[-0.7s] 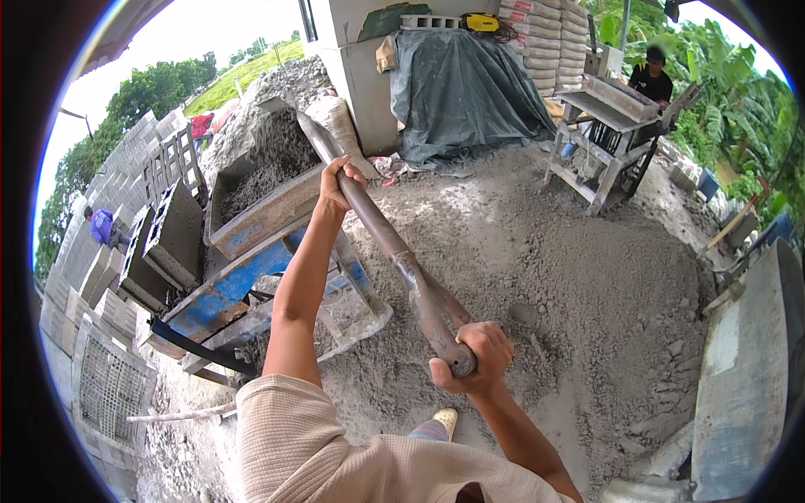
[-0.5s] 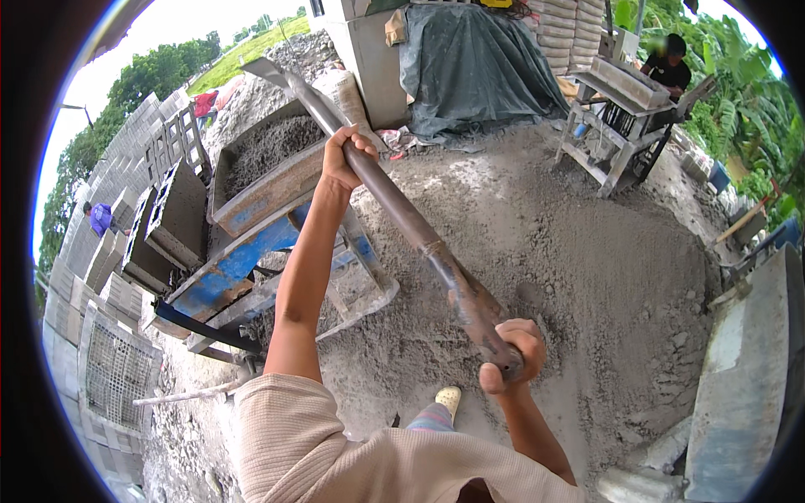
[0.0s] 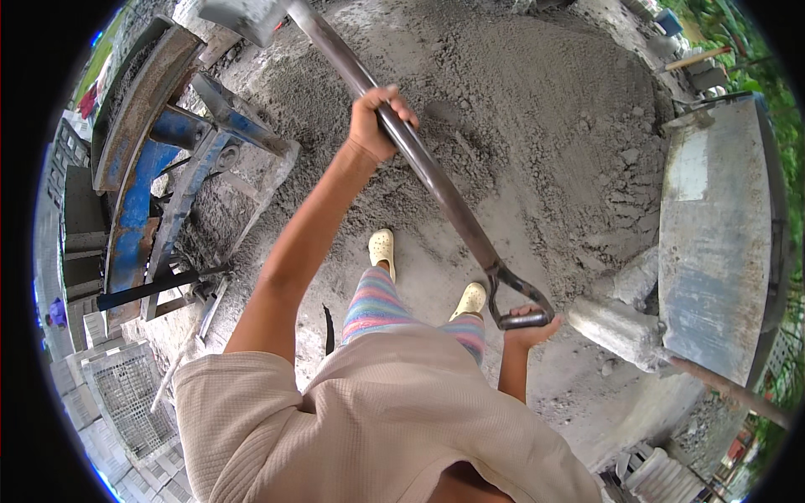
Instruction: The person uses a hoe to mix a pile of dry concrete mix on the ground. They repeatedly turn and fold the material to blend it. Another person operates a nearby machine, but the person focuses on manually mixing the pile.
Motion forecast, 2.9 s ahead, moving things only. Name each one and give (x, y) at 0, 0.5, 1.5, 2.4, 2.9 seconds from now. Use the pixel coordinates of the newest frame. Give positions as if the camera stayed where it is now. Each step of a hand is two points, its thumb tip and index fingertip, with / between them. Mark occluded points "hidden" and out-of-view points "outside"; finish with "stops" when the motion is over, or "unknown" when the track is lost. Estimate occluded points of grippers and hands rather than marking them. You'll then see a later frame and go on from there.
metal shovel with D-handle: (385, 116) (530, 329) (454, 298) (341, 114) (109, 98)
left hand: (398, 89)/(393, 102) (538, 323)/(535, 328) (459, 293)/(457, 296) (361, 115)/(357, 118) (128, 78)/(134, 78)
right hand: (566, 322)/(534, 317) (645, 449)/(623, 452) (559, 400)/(543, 405) (517, 342)/(486, 340) (278, 304)/(303, 169)

